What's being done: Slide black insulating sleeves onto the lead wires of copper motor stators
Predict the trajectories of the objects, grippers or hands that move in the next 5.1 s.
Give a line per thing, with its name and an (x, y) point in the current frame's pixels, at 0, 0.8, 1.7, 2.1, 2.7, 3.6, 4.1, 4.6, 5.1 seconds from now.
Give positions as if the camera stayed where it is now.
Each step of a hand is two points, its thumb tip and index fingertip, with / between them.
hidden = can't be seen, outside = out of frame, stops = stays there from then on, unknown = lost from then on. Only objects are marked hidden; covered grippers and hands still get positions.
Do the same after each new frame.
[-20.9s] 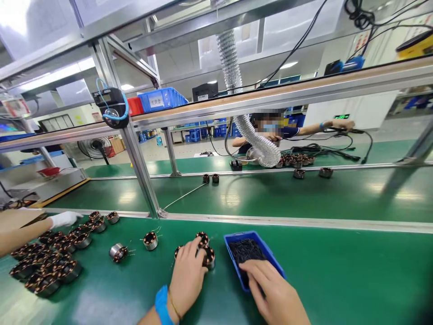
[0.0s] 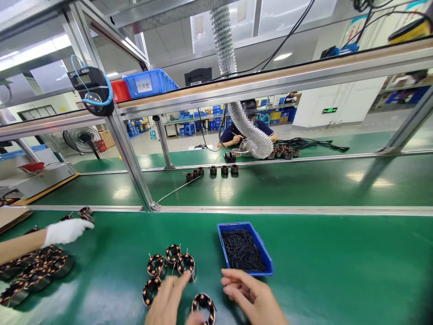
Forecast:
copper-wound motor stator: (186, 265) (202, 284) (203, 289) (199, 286) (209, 295) stops
copper-wound motor stator: (173, 255) (173, 255) (173, 255) (173, 255) (186, 261) (189, 261) stops
left hand: (198, 302)/(190, 271) (205, 292)/(207, 299) (206, 300)/(210, 303) (201, 295)/(207, 303) (184, 264)/(191, 266) (191, 270)/(191, 274) stops
right hand: (223, 284)/(218, 274) (222, 274)/(220, 276) (215, 277)/(212, 281) (227, 297)/(212, 280) (237, 240)/(232, 244) (198, 243)/(189, 247) (199, 242)/(190, 245) (199, 250)/(189, 254) (199, 251)/(191, 258)

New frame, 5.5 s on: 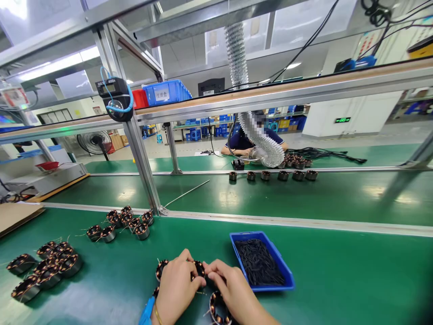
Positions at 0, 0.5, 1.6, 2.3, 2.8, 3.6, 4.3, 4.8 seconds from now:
copper-wound motor stator: (199, 273) (194, 244) stops
copper-wound motor stator: (157, 292) (164, 300) (190, 279) (188, 276) (193, 265) (193, 265) hidden hidden
copper-wound motor stator: (163, 271) (163, 271) (163, 271) (163, 271) (169, 266) (178, 289) (176, 291) (173, 295)
left hand: (202, 278)/(200, 283) (156, 317)/(169, 304) (187, 286)/(193, 288) (187, 286)/(192, 285) (172, 270)/(171, 250) (164, 316)/(176, 285) (178, 297)/(178, 301) (175, 304)/(175, 305)
right hand: (208, 268)/(203, 278) (213, 252)/(204, 254) (206, 262)/(198, 263) (202, 282)/(188, 275) (256, 253)/(250, 257) (190, 263)/(182, 266) (185, 266)/(180, 269) (184, 274)/(178, 281)

